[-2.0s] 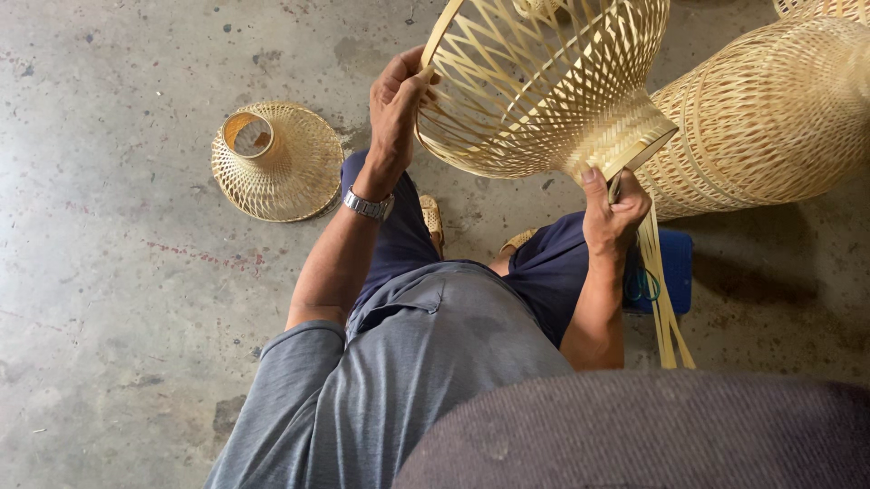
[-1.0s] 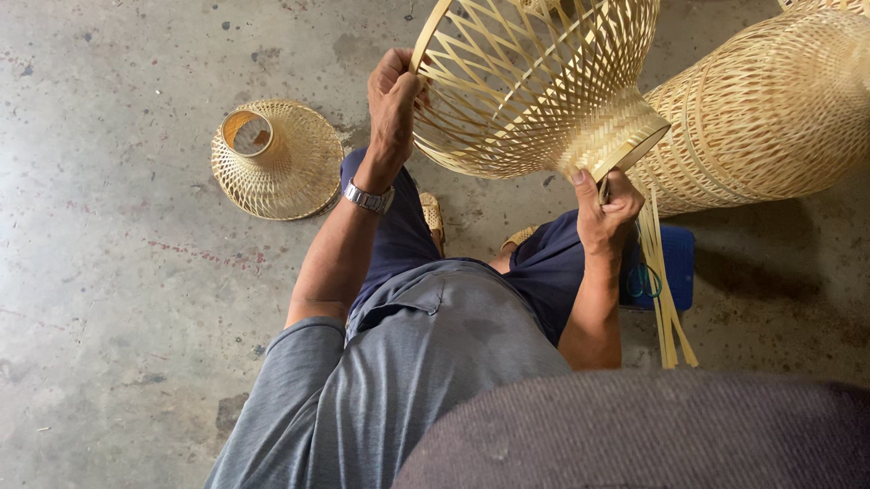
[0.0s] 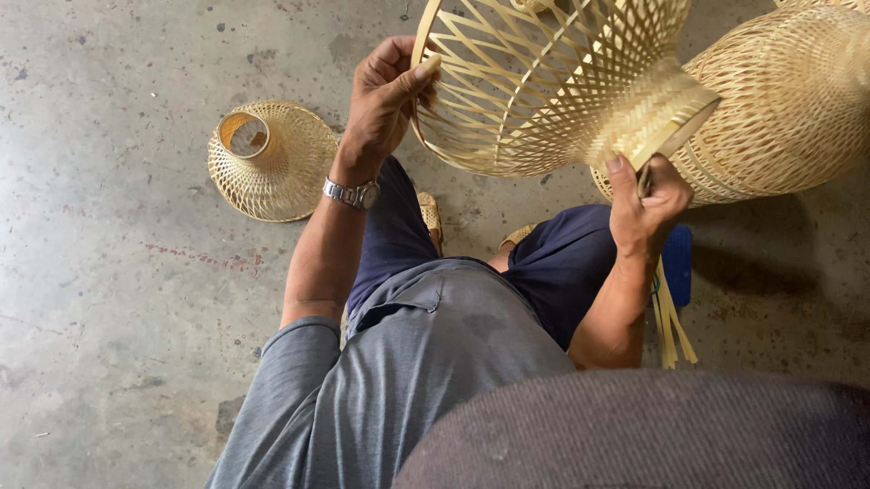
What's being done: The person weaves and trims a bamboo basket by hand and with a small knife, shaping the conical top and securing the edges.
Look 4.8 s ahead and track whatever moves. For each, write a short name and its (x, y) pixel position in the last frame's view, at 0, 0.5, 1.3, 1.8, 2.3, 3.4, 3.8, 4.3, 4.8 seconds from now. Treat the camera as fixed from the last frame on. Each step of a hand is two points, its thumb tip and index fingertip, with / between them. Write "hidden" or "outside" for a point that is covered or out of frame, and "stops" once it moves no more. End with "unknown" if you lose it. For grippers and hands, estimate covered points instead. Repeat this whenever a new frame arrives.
open-weave conical bamboo basket: (564, 84) (575, 81) (603, 78) (556, 94) (526, 132) (513, 155) (506, 156) (494, 154) (487, 144)
small wooden-handled knife: (643, 181) (643, 202) (633, 233) (642, 191) (625, 229) (577, 277) (675, 295) (547, 169) (528, 166)
left hand: (423, 65)/(430, 47) (411, 61)/(415, 46) (394, 64)/(400, 36) (412, 39)/(419, 18) (421, 56)/(437, 48) (405, 97)/(430, 77) (407, 114)/(425, 86) (396, 100)/(425, 71) (410, 106)/(428, 69)
right hand: (617, 154)/(622, 181) (616, 171)/(638, 209) (625, 189)/(630, 193) (611, 160)/(634, 201) (591, 213)/(605, 249) (544, 272)/(543, 281) (637, 276)/(634, 275) (516, 173)/(519, 164) (495, 168)/(502, 151)

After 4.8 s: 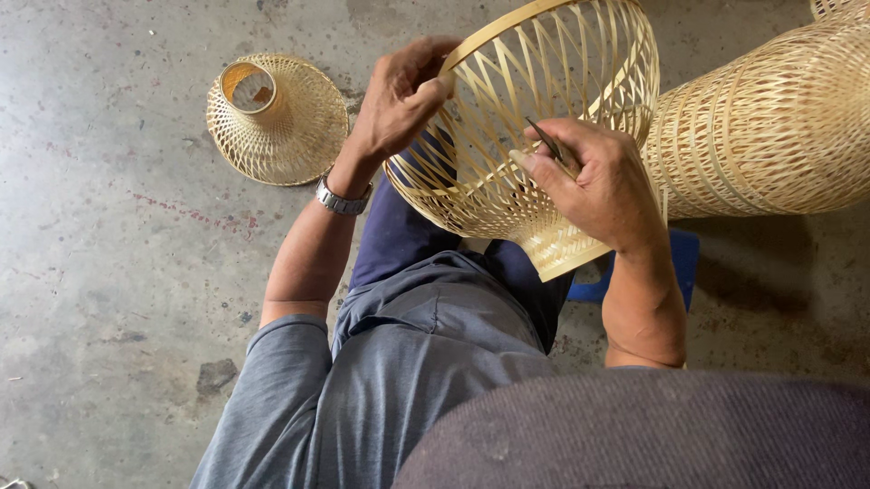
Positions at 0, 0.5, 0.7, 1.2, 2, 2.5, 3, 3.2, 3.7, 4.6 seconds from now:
open-weave conical bamboo basket: (519, 129) (526, 135) (526, 134) (517, 125) (508, 127) (503, 124) (501, 124) (501, 123) (502, 123) (525, 112)
small wooden-handled knife: (560, 156) (605, 131) (588, 131) (554, 121) (532, 100) (525, 90) (516, 82) (516, 81) (523, 81) (630, 134)
left hand: (441, 79)/(464, 40) (439, 71)/(457, 40) (441, 63)/(458, 37) (434, 54)/(457, 35) (440, 57)/(466, 40) (439, 53)/(466, 36) (444, 52)/(467, 37) (443, 53)/(467, 38) (453, 54)/(473, 37) (456, 60)/(460, 43)
right hand: (526, 155)/(534, 137) (581, 118)/(584, 118) (561, 123)/(563, 118) (526, 128)/(533, 118) (511, 108)/(527, 99) (506, 101)/(517, 71) (501, 97)/(516, 77) (499, 96)/(514, 68) (499, 94)/(517, 87) (592, 123)/(608, 126)

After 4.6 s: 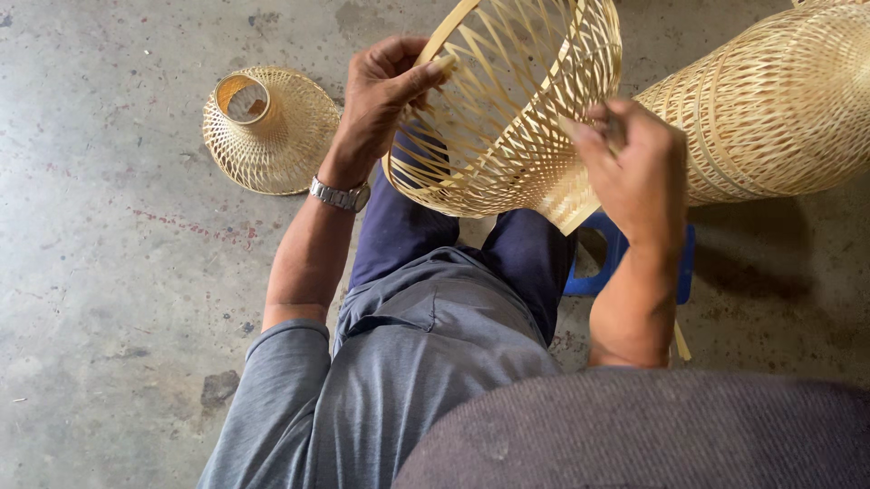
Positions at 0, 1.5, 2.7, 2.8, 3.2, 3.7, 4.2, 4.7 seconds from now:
open-weave conical bamboo basket: (510, 115) (506, 84) (496, 104) (495, 103) (498, 107) (479, 123) (480, 118) (483, 113)
small wooden-handled knife: (613, 133) (532, 136) (513, 136) (512, 137) (515, 148) (492, 118) (488, 104) (495, 106)
left hand: (439, 68)/(442, 51) (388, 64)/(395, 33) (423, 20)/(436, 18) (423, 22)/(437, 18) (430, 34)/(449, 22) (449, 38)/(467, 26) stops
right hand: (576, 124)/(591, 126) (507, 139)/(520, 115) (513, 144)/(528, 132) (511, 149)/(527, 135) (512, 163)/(528, 147) (508, 111)/(502, 93) (493, 112)/(507, 91) (514, 94)/(519, 97)

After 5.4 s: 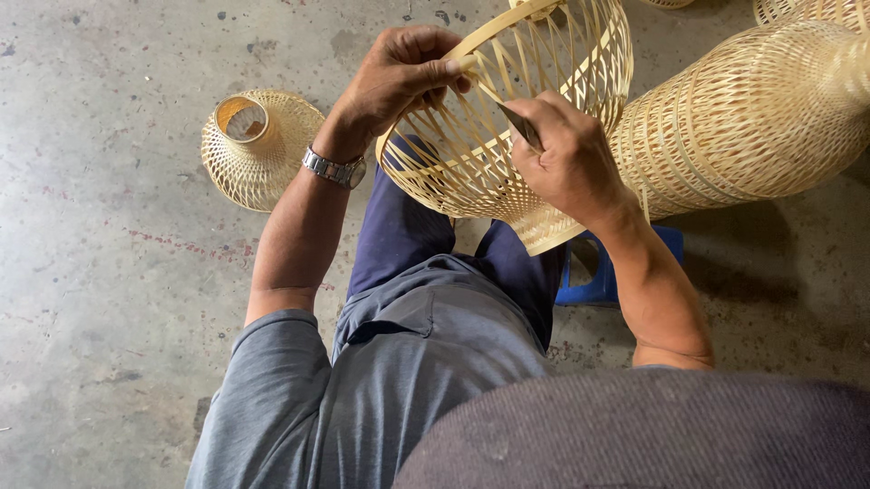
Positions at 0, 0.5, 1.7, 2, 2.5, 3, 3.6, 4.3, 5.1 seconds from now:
open-weave conical bamboo basket: (500, 125) (499, 119) (506, 146) (505, 147) (500, 128) (491, 125) (463, 112) (472, 108) (496, 147)
small wooden-handled knife: (527, 132) (526, 145) (513, 68) (501, 65) (540, 119) (518, 144) (627, 197) (567, 201) (638, 213)
left hand: (457, 66)/(472, 58) (453, 66)/(471, 54) (442, 55)/(446, 61) (438, 50)/(442, 60) (427, 46)/(433, 57) (394, 45)/(388, 72) (309, 50)/(321, 72) (292, 62)/(323, 51) (443, 178)/(436, 125)
right hand: (518, 130)/(514, 109) (521, 133)/(530, 130) (480, 91)/(500, 86) (465, 91)/(494, 82) (523, 123)/(532, 126) (499, 146)/(508, 131) (583, 173)/(593, 188) (531, 180)/(538, 195) (591, 211)/(596, 207)

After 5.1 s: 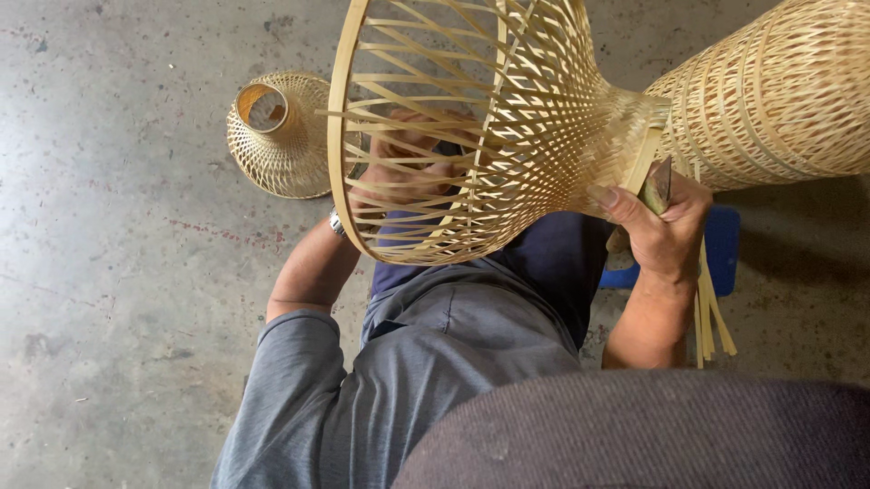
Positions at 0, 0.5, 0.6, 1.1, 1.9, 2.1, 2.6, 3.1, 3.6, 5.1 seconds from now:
open-weave conical bamboo basket: (500, 129) (489, 137) (489, 139) (490, 139) (486, 136) (491, 135) (492, 134) (494, 138) (497, 139) (431, 150)
small wooden-handled knife: (657, 192) (643, 195) (641, 198) (630, 202) (627, 198) (628, 199) (625, 204) (632, 203) (635, 202) (574, 183)
left hand: (448, 165)/(437, 109) (442, 173)/(428, 123) (451, 171)/(440, 126) (411, 149)/(433, 130) (382, 143)/(444, 154) (395, 154)/(446, 149) (402, 152)/(425, 130) (413, 123)/(448, 123) (417, 136)/(441, 122) (386, 173)/(375, 159)
right hand: (605, 191)/(611, 186) (595, 194)/(601, 192) (592, 197)/(598, 195) (586, 199)/(588, 194) (584, 193)/(587, 189) (586, 194)/(587, 186) (583, 197)/(585, 193) (590, 199)/(591, 188) (594, 199)/(594, 192) (534, 169)/(552, 188)

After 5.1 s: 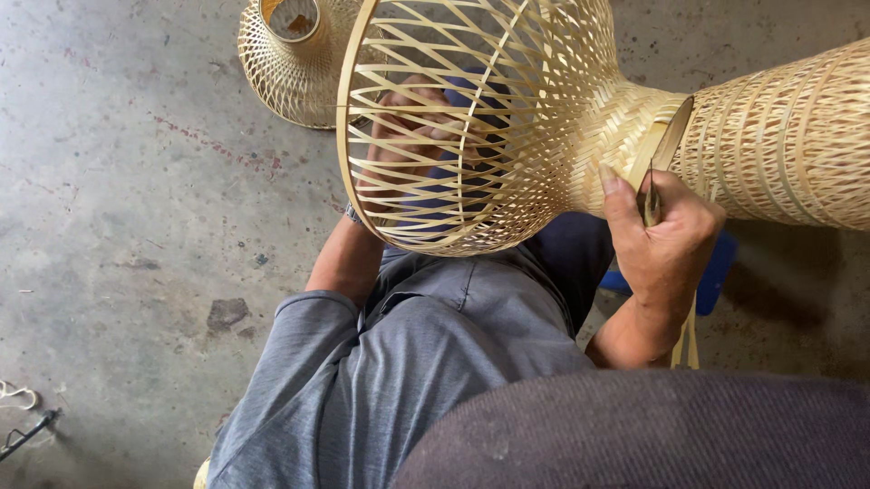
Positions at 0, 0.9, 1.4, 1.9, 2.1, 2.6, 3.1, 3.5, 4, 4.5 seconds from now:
open-weave conical bamboo basket: (506, 122) (533, 107) (558, 112) (554, 139) (557, 141) (576, 139) (598, 152) (587, 150) stops
small wooden-handled knife: (651, 202) (685, 184) (763, 182) (567, 118) (567, 120) (628, 108) (654, 109) (675, 96) (698, 94) (700, 96)
left hand: (446, 132)/(437, 113) (485, 176)/(513, 138) (456, 110)/(535, 120) (483, 128)/(545, 148) (488, 131)/(547, 146) (424, 95)/(527, 121) (555, 66)/(586, 21) (612, 17)/(625, 2) (625, 21)/(623, 5) (604, 31)/(627, 13)
right hand: (614, 175)/(624, 200) (645, 158)/(652, 183) (713, 148)/(725, 152) (532, 136)/(550, 107) (540, 140)/(550, 112) (574, 142)/(577, 130) (594, 134)/(605, 122) (609, 102)/(642, 119) (627, 102)/(646, 120) (630, 95)/(648, 107)

